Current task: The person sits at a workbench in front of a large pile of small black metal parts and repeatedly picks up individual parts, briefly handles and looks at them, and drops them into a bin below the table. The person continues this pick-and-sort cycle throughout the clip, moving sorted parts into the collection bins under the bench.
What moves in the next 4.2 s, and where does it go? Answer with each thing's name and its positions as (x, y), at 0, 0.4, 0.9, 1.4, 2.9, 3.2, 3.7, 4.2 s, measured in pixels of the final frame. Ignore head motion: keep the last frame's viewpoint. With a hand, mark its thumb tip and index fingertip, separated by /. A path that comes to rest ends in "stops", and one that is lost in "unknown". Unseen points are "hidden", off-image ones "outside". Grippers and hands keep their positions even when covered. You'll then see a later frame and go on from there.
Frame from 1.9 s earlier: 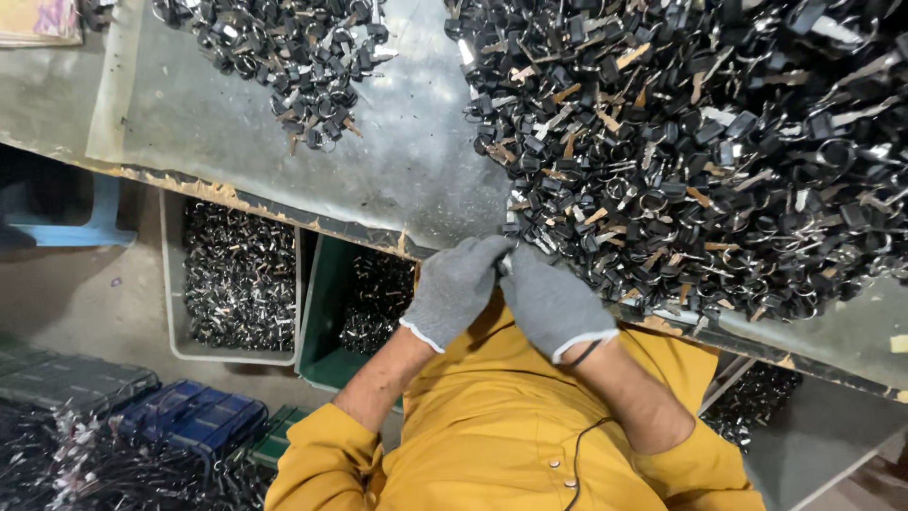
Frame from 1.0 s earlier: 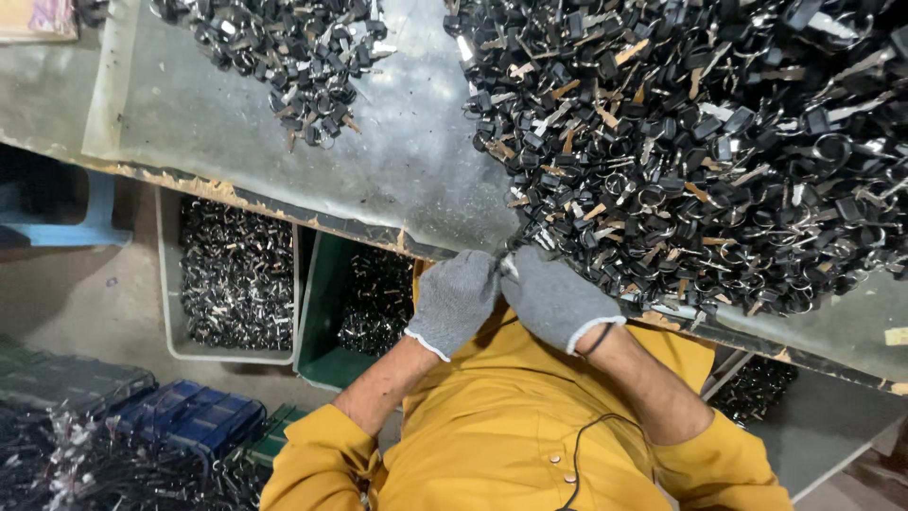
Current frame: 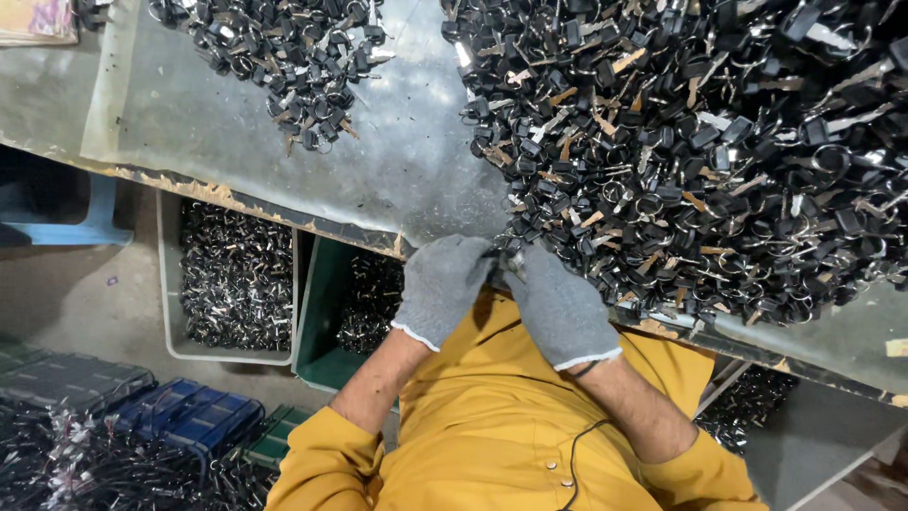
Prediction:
small silver metal tool: (516, 261) (514, 267) (510, 275) hidden hidden hidden (493, 302) (519, 268)
black-headed keys on a ring: (501, 251) (444, 210) (341, 145) stops
black-headed keys on a ring: hidden hidden hidden (528, 254) (501, 250) (507, 256) hidden hidden
left hand: (487, 259)/(485, 244) (453, 221)/(447, 202) (502, 244)/(496, 220) (526, 248)/(518, 224) (488, 262)/(481, 265) (491, 268)/(484, 269) (505, 251)/(527, 233) (494, 258)/(486, 237)
right hand: (511, 280)/(527, 269) (506, 278)/(522, 267) (512, 294)/(532, 280) (516, 307)/(529, 293) (512, 268)/(523, 244) (517, 276)/(529, 241) (494, 320)/(506, 305) (515, 289)/(527, 231)

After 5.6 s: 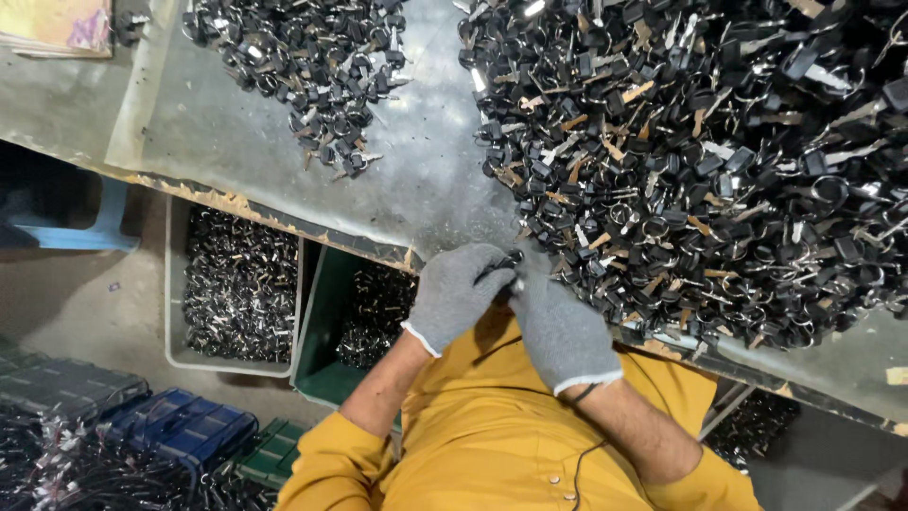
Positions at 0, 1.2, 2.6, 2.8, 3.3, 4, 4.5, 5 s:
small silver metal tool: (516, 285) hidden (514, 285) (518, 287) (527, 292) (511, 270) (517, 270) (504, 302)
left hand: (506, 269)/(506, 258) (493, 283)/(512, 260) (496, 292)/(488, 293) (497, 288)/(487, 290) (525, 240)/(507, 237) (495, 275)/(495, 261) (495, 275)/(494, 266) (496, 263)/(514, 246)
right hand: (515, 303)/(533, 283) (514, 292)/(530, 279) (512, 307)/(527, 282) (521, 293)/(536, 268) (523, 311)/(534, 268) (510, 288)/(523, 258) (513, 288)/(532, 280) (503, 318)/(516, 298)

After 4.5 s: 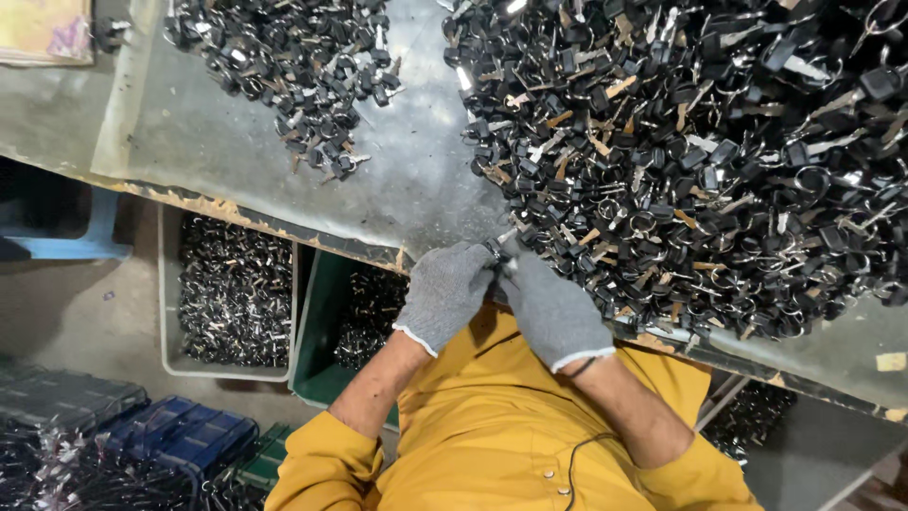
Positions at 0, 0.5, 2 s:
small silver metal tool: (509, 267) (497, 300) (506, 269)
left hand: (487, 272)/(486, 264) (487, 261)/(505, 243) (486, 268)/(479, 261)
right hand: (505, 285)/(524, 277) (496, 315)/(509, 295) (506, 284)/(520, 270)

